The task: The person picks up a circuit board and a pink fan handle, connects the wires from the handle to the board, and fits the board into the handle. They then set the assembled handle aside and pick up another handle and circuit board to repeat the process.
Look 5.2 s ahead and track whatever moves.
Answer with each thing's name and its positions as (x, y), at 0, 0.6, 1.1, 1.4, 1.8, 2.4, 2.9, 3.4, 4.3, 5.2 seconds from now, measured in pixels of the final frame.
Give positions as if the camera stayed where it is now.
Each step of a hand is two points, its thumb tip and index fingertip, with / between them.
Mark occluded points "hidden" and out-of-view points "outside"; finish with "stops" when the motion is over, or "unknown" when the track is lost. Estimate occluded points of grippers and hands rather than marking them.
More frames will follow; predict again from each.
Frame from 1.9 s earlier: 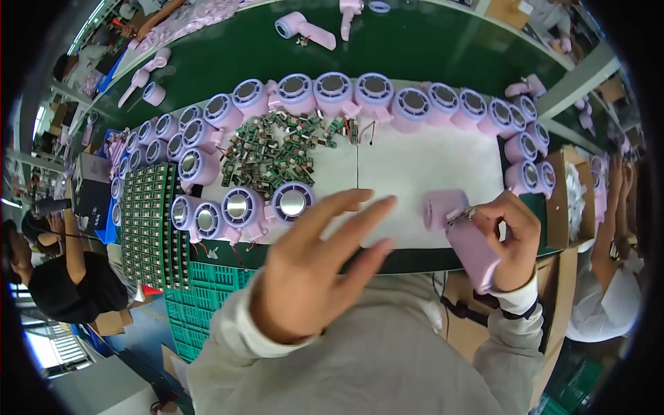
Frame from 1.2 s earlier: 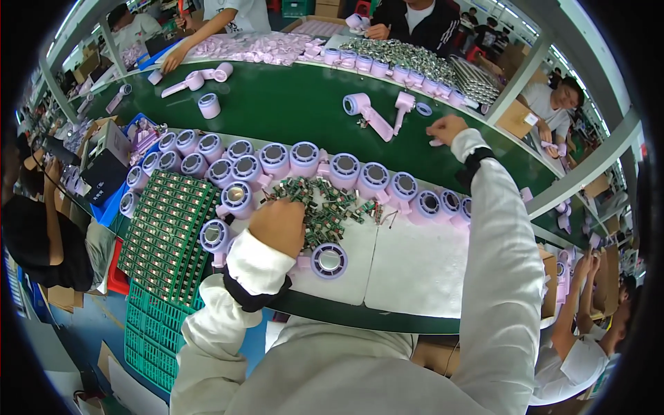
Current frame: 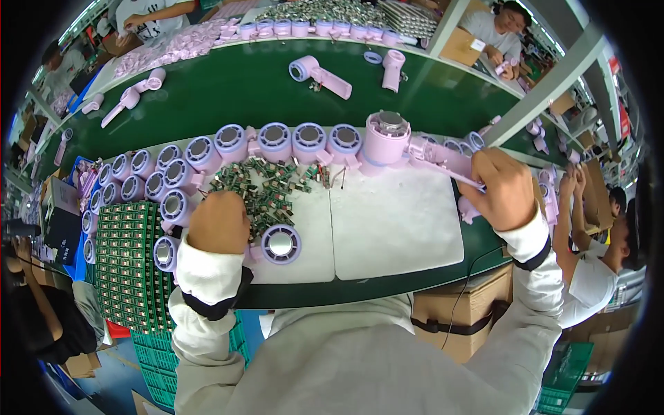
pink fan with open handle: (417, 151) (423, 249) (421, 249) (424, 247) (420, 251) (419, 256) (420, 251) (419, 250) (420, 256) (414, 250)
small green circuit board: hidden hidden (235, 187) (380, 269) (366, 250) (360, 251) (371, 253) (376, 250) (379, 261) (375, 254)
left hand: (242, 219)/(238, 216) (227, 208)/(230, 202) (231, 196)/(234, 185) (362, 267)/(374, 259) (356, 252)/(362, 237) (357, 256)/(370, 240) (362, 267)/(374, 249) (371, 261)/(377, 241) (369, 267)/(379, 251) (370, 261)/(375, 243)
right hand: (468, 185)/(483, 177) (405, 282)/(410, 270) (403, 261)/(396, 251) (401, 258)/(397, 250) (391, 265)/(394, 255) (397, 266)/(393, 257) (398, 266)/(393, 257) (397, 260)/(393, 249) (398, 266)/(395, 256) (395, 261)/(394, 252)

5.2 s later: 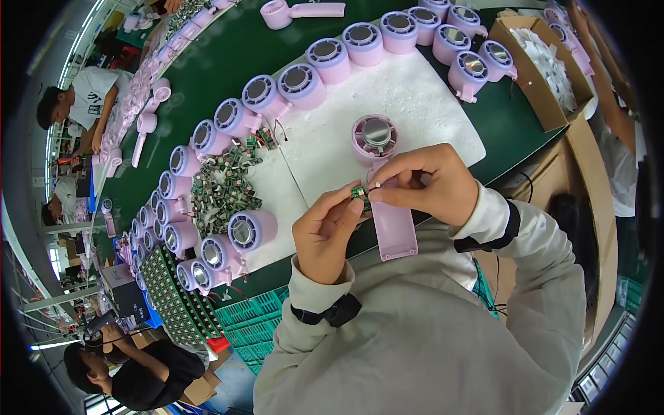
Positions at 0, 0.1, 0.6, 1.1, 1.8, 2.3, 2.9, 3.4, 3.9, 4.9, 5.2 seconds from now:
pink fan with open handle: (384, 184) (384, 186) (388, 186) (391, 188) (426, 160) outside outside stops
pink fan with purple ring: (143, 135) (143, 135) (143, 135) (143, 135) (143, 135) (143, 135) (143, 135) (147, 122) (114, 135) (371, 192) (340, 204)
left hand: (356, 206)/(353, 182) (357, 209)/(354, 185) (361, 206)/(354, 183) (365, 210)/(363, 191) (365, 207)/(356, 178) (211, 218)/(199, 213) (219, 221)/(212, 205) (226, 224)/(214, 208) (229, 223)/(216, 203) (188, 233)/(182, 216) (224, 230)/(213, 202)
right hand: (382, 197)/(376, 186) (383, 201)/(376, 192) (391, 191)/(382, 181) (397, 192)/(388, 186) (404, 181)/(401, 173) outside (240, 32)/(248, 35) (192, 84)/(190, 62) (195, 22)/(206, 18) (396, 92)/(406, 81) (395, 146)/(390, 122)

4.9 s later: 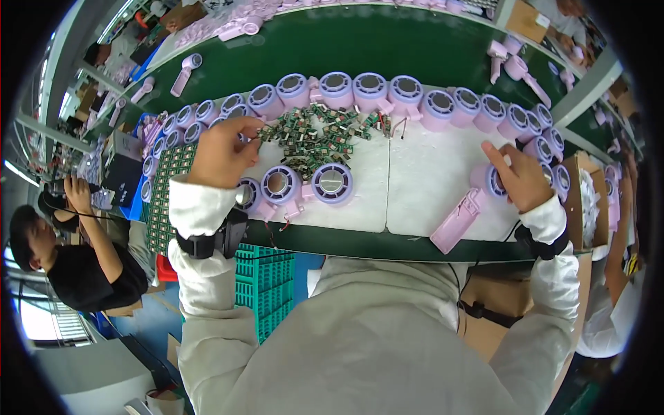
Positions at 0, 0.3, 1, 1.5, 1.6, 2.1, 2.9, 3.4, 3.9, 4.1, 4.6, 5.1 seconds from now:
pink fan with purple ring: (472, 204) (467, 197) (430, 200) (428, 218) (439, 224) (443, 226) (448, 220) stops
small green circuit board: hidden (350, 145) hidden hidden hidden (409, 212) (420, 218) (426, 222) (408, 214) (400, 210) (434, 208) (436, 208)
left hand: (253, 147)/(259, 128) (332, 160)/(350, 131) (387, 185)/(413, 166) (401, 207)/(422, 184) (407, 203)/(423, 187) (399, 207)/(409, 194) (427, 225)/(426, 218) (426, 223)/(429, 216) (425, 225)/(426, 216) (412, 215)/(415, 201) (428, 215)/(436, 195) (428, 217)/(435, 196)
right hand: (488, 157)/(493, 155) (480, 190)/(485, 172) (440, 223)/(438, 210) (439, 243)/(438, 229) (445, 246)/(441, 228) (442, 234)/(440, 222) (448, 228)/(446, 214) (446, 229)/(444, 215) (444, 230)/(442, 218) (451, 221)/(451, 209) stops

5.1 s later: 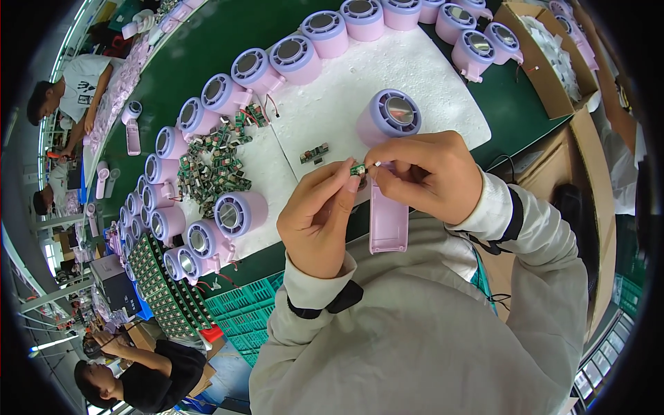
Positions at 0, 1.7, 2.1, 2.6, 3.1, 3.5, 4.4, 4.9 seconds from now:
pink fan with purple ring: (389, 168) (411, 160) (411, 160) (408, 176) (392, 171) (394, 176) (400, 167) outside
small green circuit board: (358, 171) (388, 166) (389, 164) (393, 180) (368, 176) (372, 181) (385, 177) outside
small green circuit board: (314, 154) (314, 154) (314, 154) (314, 154) (314, 154) (314, 154) (314, 154) (332, 153)
left hand: (354, 187)/(348, 161) (383, 178)/(385, 160) (383, 181)/(386, 158) (381, 196)/(382, 170) (364, 190)/(362, 164) (366, 196)/(364, 171) (369, 197)/(362, 170) (336, 176)/(329, 150)
right hand: (386, 175)/(374, 162) (416, 170)/(410, 166) (415, 156)/(411, 150) (414, 172)/(409, 164) (397, 169)/(388, 157) (401, 182)/(393, 171) (409, 174)/(405, 164) outside

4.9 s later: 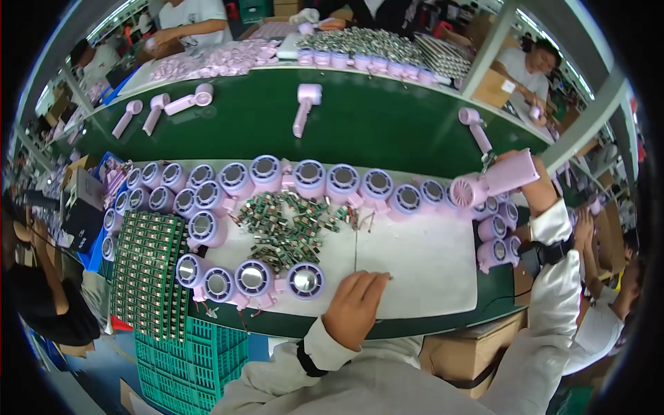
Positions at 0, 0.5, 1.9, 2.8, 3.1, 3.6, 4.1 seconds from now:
pink fan with purple ring: (495, 179) (447, 141) stops
pink fan with purple ring: (305, 107) (305, 107) (432, 313) (422, 314) (421, 311) (415, 314) (411, 322)
small green circuit board: (388, 277) (408, 293) (379, 294) (402, 325) (398, 329) (400, 331) (393, 305)
left hand: (373, 291)/(384, 274) (401, 305)/(406, 290) (393, 295)/(395, 274) (404, 330)/(409, 318) (406, 333)/(407, 324) (406, 336)/(414, 326) (394, 310)/(399, 289)
right hand: (506, 172)/(498, 164) (377, 117)/(387, 121) (428, 331)/(428, 322) (416, 308)/(409, 296) (420, 307)/(410, 297) (414, 299)/(414, 293) (415, 307)/(413, 304)

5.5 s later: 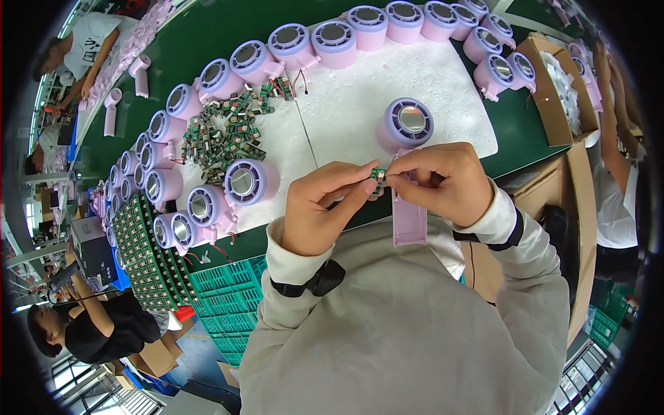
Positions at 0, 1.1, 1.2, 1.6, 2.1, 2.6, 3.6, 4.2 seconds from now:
pink fan with purple ring: (408, 169) (407, 151) (408, 153) (409, 150) (416, 143) (418, 150) (437, 7) outside
small green circuit board: (378, 177) (377, 165) (379, 166) (377, 163) (372, 161) (381, 161) hidden hidden
left hand: (368, 191)/(377, 165) (372, 178)/(375, 151) (373, 177)/(375, 151) (372, 178)/(372, 154) (367, 175)/(369, 152) (376, 178)/(378, 151) (231, 135)/(220, 120) (248, 138)/(243, 119)
right hand: (403, 182)/(395, 173) (405, 179)/(399, 172) (408, 174)/(404, 162) (396, 185)/(394, 176) (404, 165)/(401, 153) (400, 172)/(399, 161) outside (272, 174)/(253, 134)

